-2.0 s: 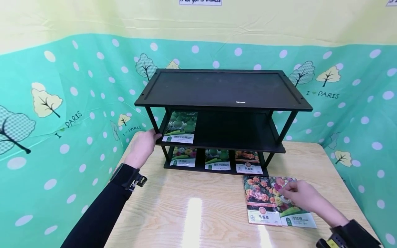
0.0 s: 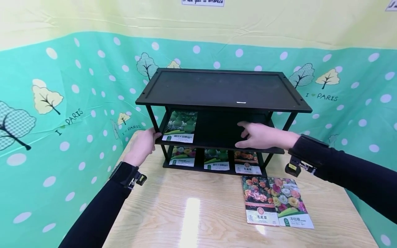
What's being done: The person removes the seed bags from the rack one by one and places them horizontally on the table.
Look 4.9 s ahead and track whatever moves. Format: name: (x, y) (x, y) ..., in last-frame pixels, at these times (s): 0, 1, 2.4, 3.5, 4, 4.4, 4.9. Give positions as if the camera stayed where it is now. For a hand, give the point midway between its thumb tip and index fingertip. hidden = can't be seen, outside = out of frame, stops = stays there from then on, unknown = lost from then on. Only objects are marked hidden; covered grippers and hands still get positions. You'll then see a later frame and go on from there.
green gourd seed packet: (181, 127) (181, 127) (179, 126) (206, 147) (212, 162) (208, 179) (207, 191)
right hand: (239, 135) (194, 143) (192, 137) (224, 161) (233, 179) (230, 196) (231, 207)

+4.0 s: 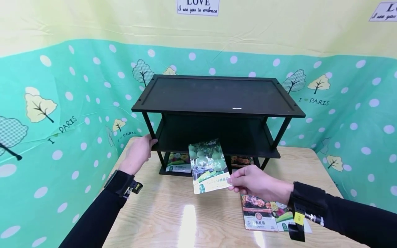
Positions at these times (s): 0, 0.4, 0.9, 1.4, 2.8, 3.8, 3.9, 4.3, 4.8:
green gourd seed packet: (209, 167) (205, 184) (204, 196) (208, 203) (225, 201) (229, 202) (228, 202) stops
right hand: (230, 183) (227, 201) (228, 212) (231, 220) (240, 222) (245, 220) (245, 220) (245, 216) (243, 213)

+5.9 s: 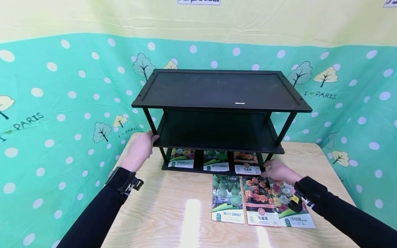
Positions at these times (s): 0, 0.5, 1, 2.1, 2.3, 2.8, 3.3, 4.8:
orange marigold seed packet: (247, 162) (247, 162) (247, 162) (247, 162) (247, 162) (247, 162) (247, 163) (239, 168)
right hand: (264, 174) (262, 175) (260, 174) (261, 175) (261, 175) (260, 174) (262, 170) (256, 176)

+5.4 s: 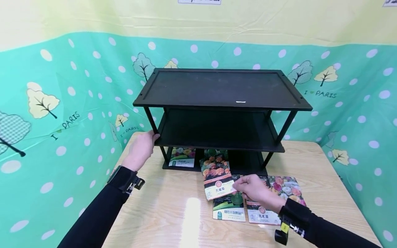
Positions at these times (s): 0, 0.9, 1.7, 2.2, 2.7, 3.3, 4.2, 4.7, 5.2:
orange marigold seed packet: (217, 178) (204, 195) (200, 193) stops
right hand: (235, 188) (219, 211) (215, 212) (215, 211) (217, 206) (232, 176) (231, 169) (229, 168) (225, 168)

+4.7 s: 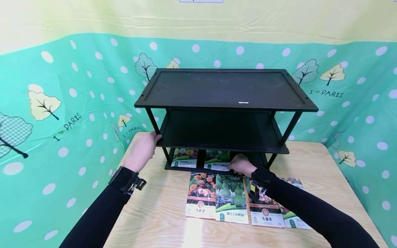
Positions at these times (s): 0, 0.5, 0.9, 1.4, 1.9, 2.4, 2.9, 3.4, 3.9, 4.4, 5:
green gourd seed packet: (217, 160) (215, 159) (215, 160) (218, 159) (220, 160) (221, 162) (224, 164) (221, 162) (212, 164) (200, 171) (186, 184)
right hand: (231, 169) (228, 169) (229, 169) (232, 169) (232, 173) (234, 175) (236, 175) (234, 173) (225, 177) (212, 189) (200, 204)

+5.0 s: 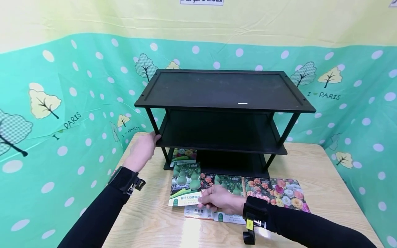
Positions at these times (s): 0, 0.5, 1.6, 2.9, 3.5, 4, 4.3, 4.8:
green gourd seed packet: (185, 184) (177, 192) (172, 191) stops
right hand: (199, 204) (190, 212) (181, 212) (190, 201) (197, 178) (196, 168) (197, 169) (192, 164)

